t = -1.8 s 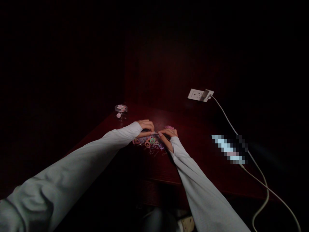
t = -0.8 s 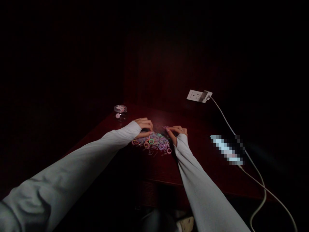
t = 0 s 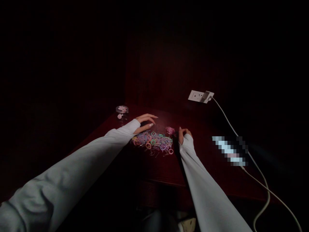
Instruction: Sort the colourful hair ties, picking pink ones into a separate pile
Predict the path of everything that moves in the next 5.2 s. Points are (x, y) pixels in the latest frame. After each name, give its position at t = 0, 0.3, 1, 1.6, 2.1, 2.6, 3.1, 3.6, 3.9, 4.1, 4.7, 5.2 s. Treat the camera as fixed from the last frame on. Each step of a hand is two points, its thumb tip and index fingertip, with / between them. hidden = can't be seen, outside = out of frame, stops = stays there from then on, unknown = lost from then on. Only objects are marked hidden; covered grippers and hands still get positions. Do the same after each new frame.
left hand: (152, 125)/(154, 126) (148, 118)/(155, 122) (154, 141)/(159, 131) (157, 150)/(161, 146) (157, 138)/(157, 138) (150, 132)/(152, 130) (151, 133)/(155, 132) (151, 131)/(153, 129) (150, 132)/(152, 132) stops

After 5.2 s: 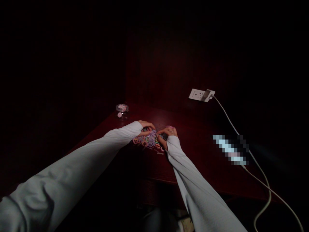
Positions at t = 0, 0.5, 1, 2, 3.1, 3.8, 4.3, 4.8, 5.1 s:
left hand: (151, 132)/(154, 130) (151, 132)/(154, 131) (157, 132)/(156, 131) (155, 135)/(154, 133) (154, 129)/(154, 132) (150, 131)/(148, 133) (152, 132)/(151, 132) stops

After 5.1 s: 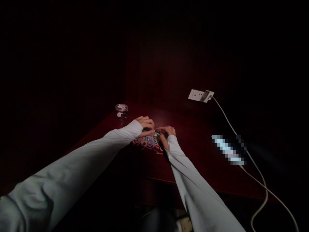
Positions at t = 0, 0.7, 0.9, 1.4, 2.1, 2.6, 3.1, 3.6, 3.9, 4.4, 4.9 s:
small pink hair tie: (156, 130) (156, 130) (156, 129) (157, 130) (157, 130) (157, 130) (160, 130) (162, 129) (160, 128) (176, 127) hidden
right hand: (160, 133)/(156, 130) (157, 130)/(156, 134) (157, 129)/(156, 134) (157, 129)/(156, 135) (157, 129)/(156, 136) (158, 131)/(158, 135) (165, 129)/(164, 133) (168, 128)/(166, 133) (162, 127)/(160, 132) (175, 124)/(175, 129) (183, 126)/(176, 128)

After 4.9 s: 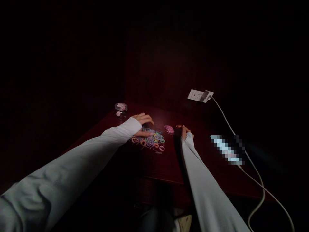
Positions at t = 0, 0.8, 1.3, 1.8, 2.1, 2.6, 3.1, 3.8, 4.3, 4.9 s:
left hand: (153, 135)/(153, 126) (153, 141)/(157, 133) (153, 132)/(154, 129) (151, 128)/(153, 125) (150, 131)/(152, 130) (154, 136)/(153, 129) (153, 128)/(150, 126) (149, 135)/(150, 131) (150, 128)/(150, 125) (148, 129)/(151, 126)
right hand: (183, 125)/(176, 127) (170, 126)/(166, 130) (168, 127)/(163, 132) (165, 129)/(161, 133) (165, 129)/(162, 134) (164, 129)/(161, 134) (162, 130)/(156, 132) (161, 130)/(158, 130) (155, 140)/(154, 134) (159, 131)/(160, 130)

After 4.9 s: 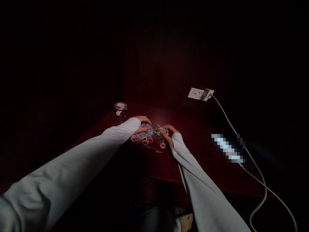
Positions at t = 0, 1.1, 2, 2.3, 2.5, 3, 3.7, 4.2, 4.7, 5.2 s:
left hand: (148, 128)/(151, 126) (150, 121)/(151, 124) (151, 121)/(155, 126) (149, 121)/(152, 124) (147, 121)/(144, 122) (136, 142)/(148, 123) (142, 143)/(154, 129) (149, 132)/(152, 127) (149, 126)/(149, 127) (145, 124)/(150, 119)

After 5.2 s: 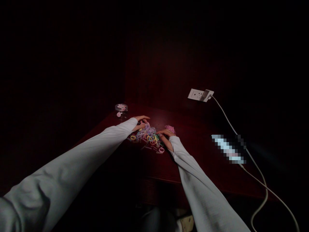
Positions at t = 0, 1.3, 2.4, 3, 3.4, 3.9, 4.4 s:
left hand: (146, 125)/(150, 119) (149, 129)/(151, 128) (152, 125)/(152, 126) (158, 129)/(158, 131) (158, 128)/(161, 127) (158, 127)/(163, 124) (157, 129)/(163, 123)
right hand: (159, 133)/(154, 134) (160, 131)/(157, 134) (160, 131)/(156, 135) (160, 128)/(156, 134) stops

